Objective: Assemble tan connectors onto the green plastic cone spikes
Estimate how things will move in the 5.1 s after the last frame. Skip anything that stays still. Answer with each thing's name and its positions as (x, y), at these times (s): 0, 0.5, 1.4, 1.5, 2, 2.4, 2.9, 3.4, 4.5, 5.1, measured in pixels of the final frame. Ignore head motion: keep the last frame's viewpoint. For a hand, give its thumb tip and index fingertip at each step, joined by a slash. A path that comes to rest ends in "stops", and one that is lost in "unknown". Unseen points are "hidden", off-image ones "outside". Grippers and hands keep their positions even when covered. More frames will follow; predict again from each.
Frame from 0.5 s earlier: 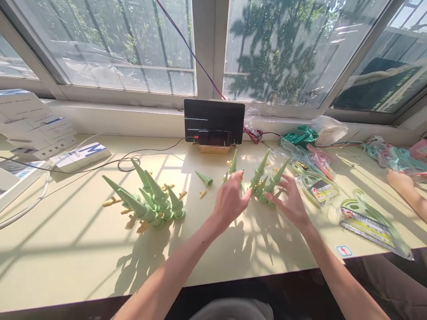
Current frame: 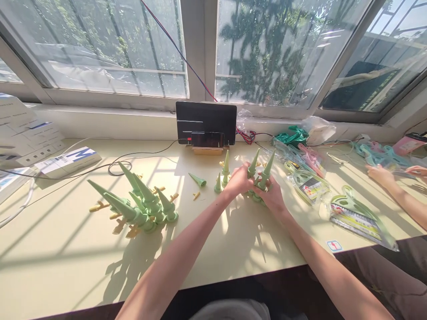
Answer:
tall tiered green spike with side cone: (265, 173) (270, 174) (272, 174) (273, 174) (274, 174) (268, 174) (272, 175) (271, 171) (271, 175) (270, 176)
left hand: (253, 179)/(254, 170) (253, 177)/(256, 175) (251, 176)/(255, 175) (250, 177)/(254, 175) (249, 177)/(252, 174) (250, 176)/(250, 168) (251, 176)/(250, 165) (253, 177)/(251, 162) (257, 177)/(250, 156) (259, 178)/(249, 158)
right hand: (253, 186)/(258, 175) (257, 183)/(262, 178) (258, 182)/(264, 175) (260, 181)/(266, 176) (259, 184)/(267, 176) (256, 185)/(264, 176) (258, 186)/(266, 171) (260, 188)/(268, 173) (260, 187)/(266, 175) (297, 174)/(285, 168)

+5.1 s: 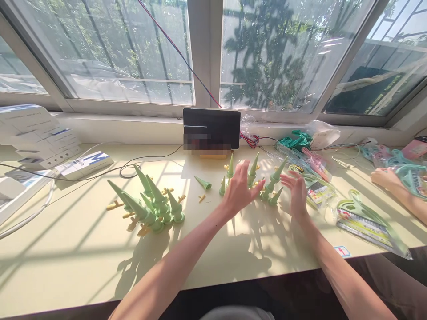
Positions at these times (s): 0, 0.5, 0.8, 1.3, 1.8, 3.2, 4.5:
small tan connector peg: hidden hidden hidden (266, 147) (223, 160) (218, 188) hidden
left hand: (263, 181)/(252, 161) (244, 202)/(247, 198) (235, 202)/(239, 201) (231, 199)/(234, 200) (225, 194)/(229, 195) (210, 192)/(211, 188) (200, 186)/(203, 183)
right hand: (301, 176)/(289, 171) (263, 179)/(265, 173) (259, 180)/(260, 180) (268, 147)/(267, 147) (227, 162)/(222, 165) (223, 191)/(217, 189) (218, 199)/(214, 196)

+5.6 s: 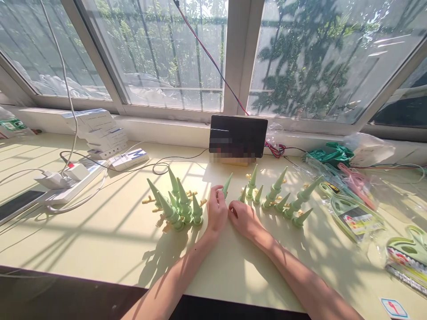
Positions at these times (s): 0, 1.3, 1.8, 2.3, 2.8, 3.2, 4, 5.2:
small tan connector peg: hidden (233, 196) (232, 195) (237, 194) (240, 192) (241, 191) (242, 192) (239, 195)
left hand: (221, 190)/(225, 188) (227, 192)/(230, 189) (230, 192)/(229, 188) (226, 191)/(230, 191) (228, 190)/(232, 190) (238, 194)/(234, 193) (228, 193)/(227, 189) (227, 189)/(233, 191)
right hand: (231, 210)/(231, 215) (237, 200)/(230, 198) (238, 199)/(232, 200) (243, 198)/(238, 197) (247, 197)/(241, 197) (247, 196)/(242, 195) (248, 195)/(243, 195) (242, 198)/(237, 198)

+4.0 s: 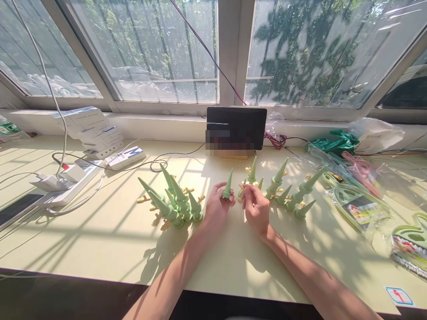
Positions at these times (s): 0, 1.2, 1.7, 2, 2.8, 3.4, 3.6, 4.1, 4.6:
small tan connector peg: (241, 187) (238, 190) (234, 191) stops
left hand: (227, 189)/(226, 184) (226, 184)/(232, 186) (229, 185)/(233, 186) (230, 186)/(231, 186) (233, 187)/(233, 186) (231, 186)/(234, 187) (230, 186)/(233, 186) (230, 186)/(230, 183) (231, 188)/(230, 185)
right hand: (247, 190)/(242, 189) (241, 193)/(236, 193) (240, 194)/(235, 190) (240, 194)/(234, 193) (240, 192)/(235, 193) (242, 192)/(238, 194) (243, 192)/(238, 194) (240, 193)/(237, 195) (237, 195)/(235, 197)

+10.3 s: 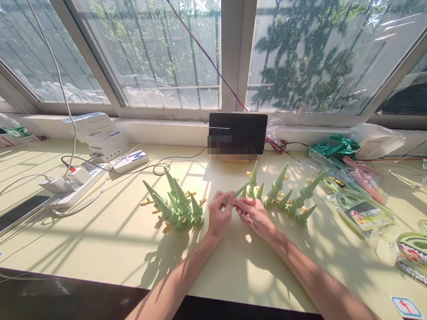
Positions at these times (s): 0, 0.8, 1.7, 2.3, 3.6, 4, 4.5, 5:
left hand: (233, 195)/(238, 193) (233, 194)/(238, 196) (233, 194)/(238, 197) (234, 194)/(237, 201) (235, 195)/(237, 202) (236, 196)/(238, 197) stops

